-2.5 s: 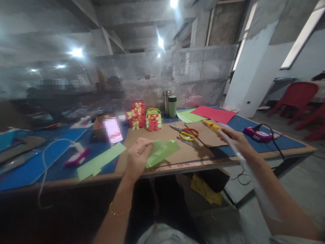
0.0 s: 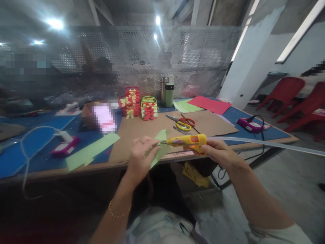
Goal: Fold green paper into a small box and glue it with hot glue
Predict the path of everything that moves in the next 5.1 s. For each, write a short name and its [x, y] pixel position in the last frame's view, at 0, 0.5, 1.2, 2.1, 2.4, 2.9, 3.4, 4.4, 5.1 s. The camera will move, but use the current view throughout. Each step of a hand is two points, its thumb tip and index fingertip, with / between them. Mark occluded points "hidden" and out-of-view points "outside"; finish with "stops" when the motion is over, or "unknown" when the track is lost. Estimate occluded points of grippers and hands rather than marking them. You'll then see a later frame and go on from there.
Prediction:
green folded paper box: [159, 147] [161, 145] [153, 151] [160, 158] [159, 159] [162, 164] [164, 164] [165, 166] [165, 168]
yellow hot glue gun: [190, 142] [191, 146] [199, 138] [183, 134] [184, 135] [187, 140] [192, 143] [204, 152] [203, 154]
left hand: [158, 146]/[161, 143] [159, 146]/[162, 144] [140, 136]/[136, 137] unknown
right hand: [199, 146]/[190, 148] [201, 150]/[197, 158] [206, 144]/[193, 145] [172, 147]/[171, 139] [170, 146]/[171, 142] [172, 148]/[173, 150] unknown

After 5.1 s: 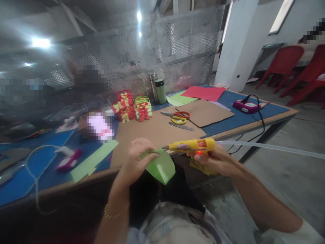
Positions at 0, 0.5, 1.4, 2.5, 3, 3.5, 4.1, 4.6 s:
green folded paper box: [161, 166] [161, 166] [159, 163] [159, 162] [158, 159] [160, 164] stops
yellow hot glue gun: [196, 146] [196, 147] [200, 156] [199, 164] [199, 162] [199, 162] [200, 163] [207, 163]
right hand: [190, 159]/[184, 154] [192, 158]/[180, 154] [195, 166]/[189, 163] [193, 170]/[196, 166] [195, 168]/[197, 167] [194, 169]/[196, 168] [195, 171]/[197, 168] [199, 171]/[200, 169]

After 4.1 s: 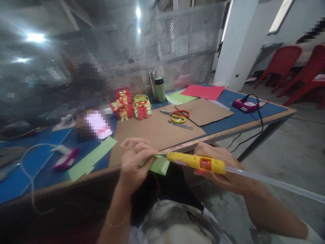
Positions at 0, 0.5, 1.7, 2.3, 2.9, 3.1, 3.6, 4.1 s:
green folded paper box: [159, 165] [161, 163] [160, 166] [161, 164] [145, 158] [145, 155] [149, 161] [153, 169]
yellow hot glue gun: [200, 163] [207, 162] [206, 107] [202, 106] [203, 107] [199, 109] [195, 116] [176, 126]
left hand: [155, 152]/[159, 155] [155, 153]/[157, 157] [155, 144]/[152, 146] [158, 143]/[157, 144] [151, 139]/[152, 143] [150, 139]/[150, 141] [125, 139]/[129, 142] [145, 152]/[146, 151]
right hand: [194, 171]/[196, 168] [199, 170]/[200, 168] [204, 111]/[202, 110] [202, 111]/[203, 107] [204, 111]/[205, 108] [203, 113]/[204, 110] [196, 121]/[195, 117] [179, 132]/[175, 126]

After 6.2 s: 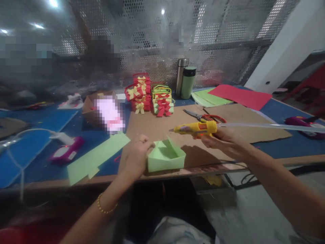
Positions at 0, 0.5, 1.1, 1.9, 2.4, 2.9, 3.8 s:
yellow hot glue gun: [200, 129] [175, 134] [172, 135] [171, 135] [174, 135] stops
right hand: [198, 138]/[197, 143] [177, 141]/[186, 147] [174, 141]/[188, 146] [172, 141]/[185, 146] [176, 140]/[188, 144] stops

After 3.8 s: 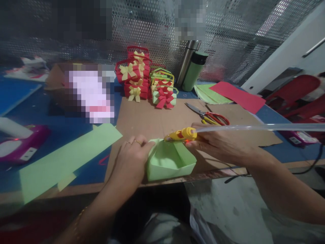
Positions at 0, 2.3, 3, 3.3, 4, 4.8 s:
yellow hot glue gun: [184, 135] hidden [253, 126] stops

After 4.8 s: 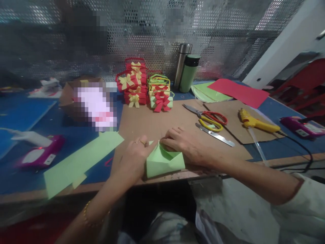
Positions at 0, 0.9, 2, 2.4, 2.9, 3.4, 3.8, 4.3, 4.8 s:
right hand: [165, 149]/[165, 149] [166, 152]/[161, 148] [169, 145]/[170, 145] [172, 146]/[167, 146] [175, 147]/[168, 147] [177, 146]/[170, 147] [177, 147]/[171, 149] [171, 145]/[171, 149] [170, 145]/[170, 150]

